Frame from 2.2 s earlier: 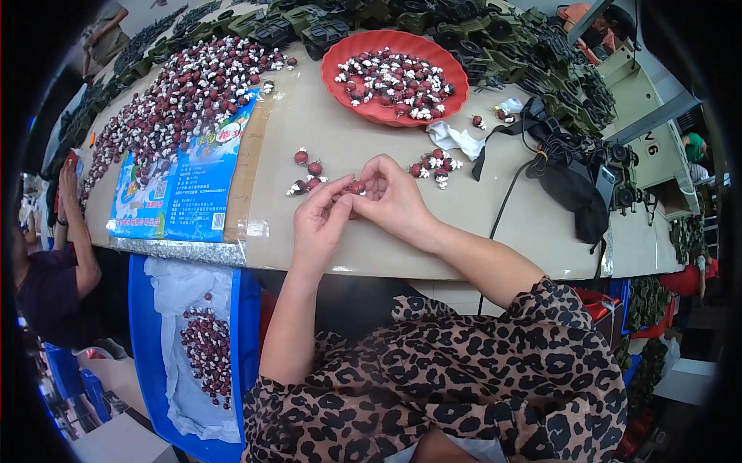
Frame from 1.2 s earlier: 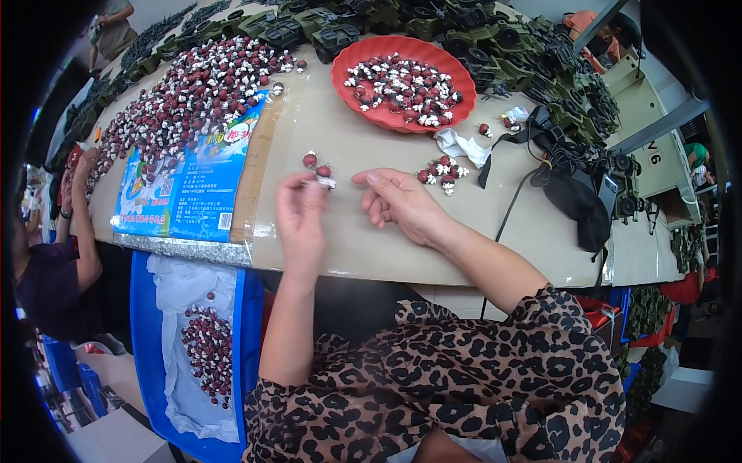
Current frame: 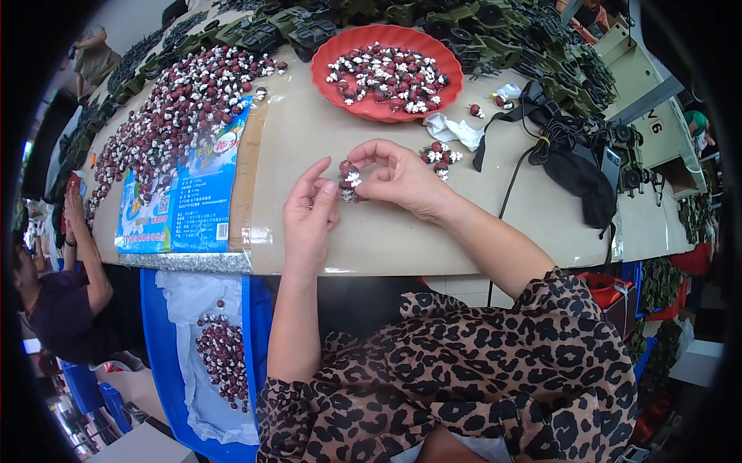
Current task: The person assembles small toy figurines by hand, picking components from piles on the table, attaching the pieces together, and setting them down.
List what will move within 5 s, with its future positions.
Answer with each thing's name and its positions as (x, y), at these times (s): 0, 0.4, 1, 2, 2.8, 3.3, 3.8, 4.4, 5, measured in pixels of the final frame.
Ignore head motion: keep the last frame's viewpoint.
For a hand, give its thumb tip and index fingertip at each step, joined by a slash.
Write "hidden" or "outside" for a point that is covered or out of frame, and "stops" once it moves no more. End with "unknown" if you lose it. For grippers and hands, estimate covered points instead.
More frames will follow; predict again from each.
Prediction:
maroon and white toy figurine: (351, 178) (344, 182) (344, 181) (323, 181) hidden hidden hidden hidden hidden
maroon and white toy figurine: hidden hidden hidden (362, 192) (363, 180) (349, 186) (349, 184) (347, 182) (343, 187)
left hand: (326, 184)/(334, 172) (344, 192)/(342, 171) (344, 191)/(342, 172) (327, 187)/(324, 168) (354, 197)/(351, 179) (340, 191)/(346, 188) (339, 190)/(342, 192) (325, 183)/(337, 190) (320, 182)/(333, 189)
right hand: (360, 188)/(353, 162) (360, 187)/(350, 174) (362, 176)/(353, 179) (367, 165)/(366, 163) (363, 195)/(364, 174) (359, 194)/(352, 178) (360, 194)/(355, 179) (360, 179)/(353, 191) (359, 185)/(347, 193)

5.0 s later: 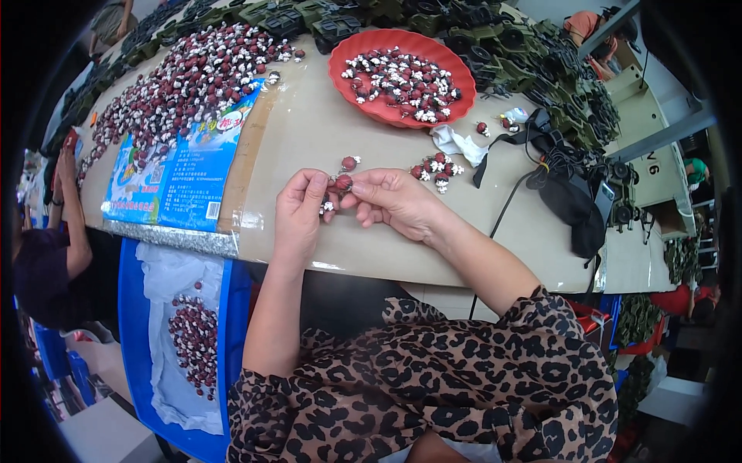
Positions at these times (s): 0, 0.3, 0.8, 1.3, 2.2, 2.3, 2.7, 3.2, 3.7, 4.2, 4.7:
maroon and white toy figurine: (349, 163) (349, 163) (349, 163) (349, 163) (349, 169) (348, 174) (345, 178) (347, 177) (346, 184) (344, 188) (312, 209)
left hand: (322, 175)/(334, 184) (325, 174)/(334, 183) (345, 191)/(339, 174) (344, 191)/(345, 173) (322, 174)/(329, 163) (336, 179)/(338, 162) (338, 183)/(346, 170) (338, 182)/(347, 171) (334, 180)/(345, 174) (332, 179)/(338, 171) (313, 176)/(320, 164)
right hand: (360, 183)/(346, 190) (358, 187)/(341, 192) (353, 193)/(359, 189) (348, 201)/(358, 198) (358, 172)/(353, 163) (359, 177)/(352, 169) (356, 188)/(354, 173) (358, 185)/(356, 171) (363, 178)/(350, 183) (360, 177)/(349, 179) (349, 195)/(350, 174)

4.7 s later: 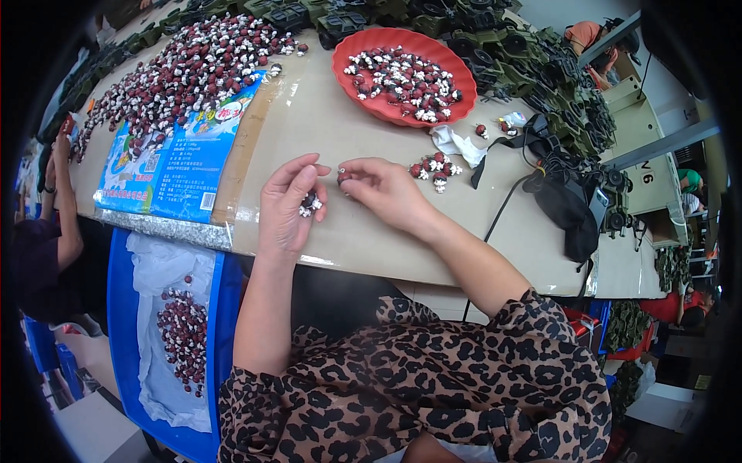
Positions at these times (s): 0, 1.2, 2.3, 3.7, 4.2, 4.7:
maroon and white toy figurine: (344, 176) (349, 177) (447, 118) hidden hidden hidden
left hand: (311, 170)/(319, 158) (351, 191)/(346, 170) (182, 251)/(177, 242) (110, 154)/(109, 160) (94, 157)/(90, 163) (99, 149)/(94, 150)
right hand: (346, 191)/(347, 170) (361, 188)/(362, 169) (447, 129)/(440, 118) (459, 151)/(456, 149) (392, 125)/(388, 124) (291, 82)/(292, 83)

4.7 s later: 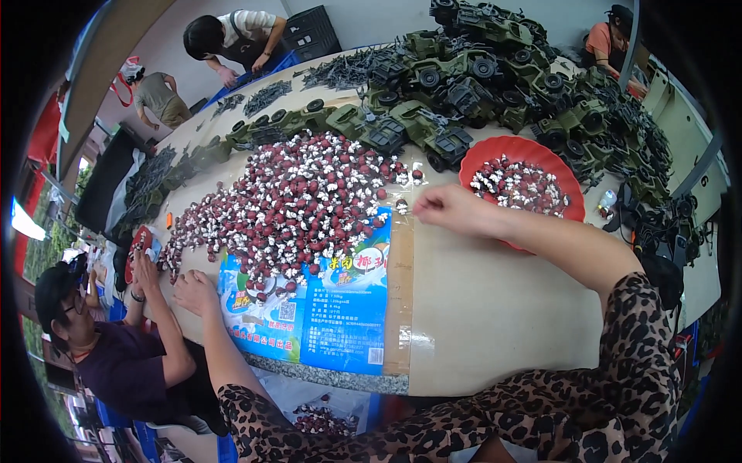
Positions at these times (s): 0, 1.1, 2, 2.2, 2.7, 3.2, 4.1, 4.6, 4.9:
batch of maroon and white figurines: hidden (362, 251) (444, 278) (441, 274) (439, 275) (455, 281) (454, 272) (457, 273) (464, 282)
left hand: (198, 273)/(191, 273) (316, 237)/(316, 228) (417, 246)/(417, 237) (388, 251)/(389, 241) (296, 250)/(297, 246) (410, 248)/(402, 236) (388, 234)/(378, 223) (440, 221)/(431, 205) (459, 225)/(452, 215)
right hand: (422, 218)/(419, 215) (352, 222)/(355, 213) (441, 239)/(436, 225) (446, 239)/(442, 218) (375, 218)/(372, 206) (407, 248)/(402, 237) (530, 267)/(520, 261) (519, 271)/(510, 253) (516, 278)/(506, 259)

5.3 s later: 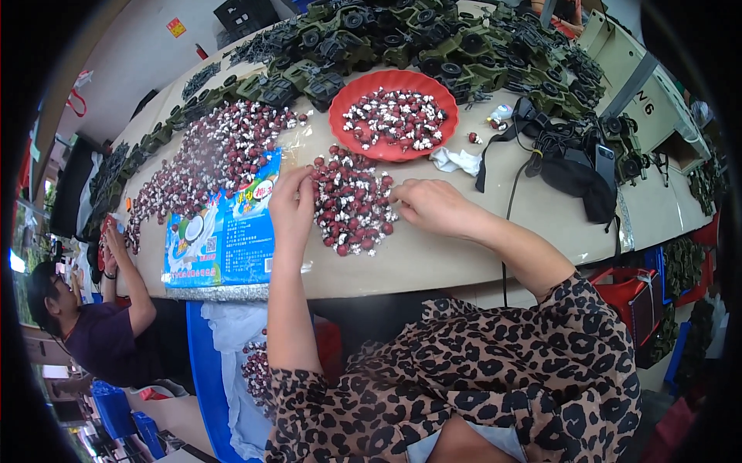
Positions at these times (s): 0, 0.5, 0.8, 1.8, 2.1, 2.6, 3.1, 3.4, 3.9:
maroon and white toy figurine: hidden (377, 225) (374, 222) hidden hidden (403, 238) (373, 226) stops
left hand: (314, 184)/(317, 173) (342, 255)/(337, 238) (379, 238)/(365, 215) (405, 253)/(394, 229) (406, 252)/(393, 227) (396, 251)/(389, 228) (367, 235)/(365, 217) stops
right hand: (408, 205)/(398, 198) (389, 234)/(382, 219) (384, 220)/(370, 223) (415, 223)/(411, 225) (420, 225)/(415, 225) (409, 231)/(397, 230) (385, 234)/(375, 222) (382, 238)/(374, 227) (381, 230)/(372, 229)

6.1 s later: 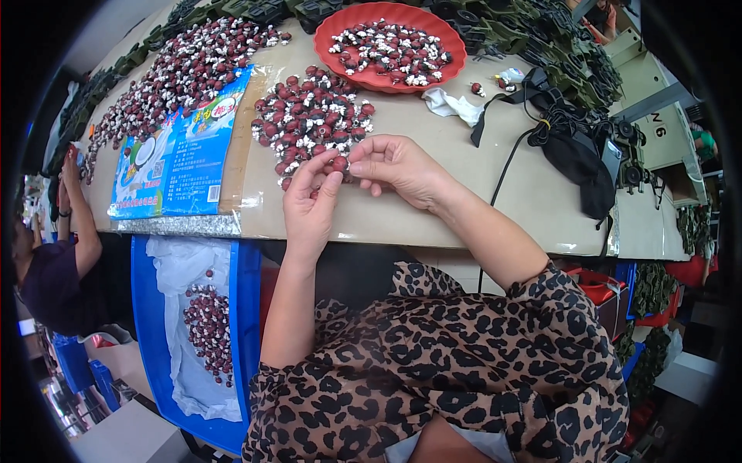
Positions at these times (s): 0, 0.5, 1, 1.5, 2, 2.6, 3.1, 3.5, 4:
maroon and white toy figurine: (340, 164) (342, 167) (342, 165) (338, 168) (293, 178) hidden hidden hidden hidden
left hand: (340, 177)/(338, 158) (337, 175)/(340, 153) (337, 175)/(342, 154) (346, 181)/(334, 159) (291, 172)/(296, 157) (331, 176)/(328, 154) (340, 181)/(338, 157) (346, 181)/(339, 158) (345, 181)/(339, 164)
right hand: (357, 164)/(353, 161) (351, 174)/(345, 166) (350, 177)/(346, 168) (356, 182)/(354, 165) (359, 171)/(362, 157) (355, 169)/(354, 161) (353, 174)/(350, 163) (357, 166)/(344, 166) (358, 163)/(344, 167)

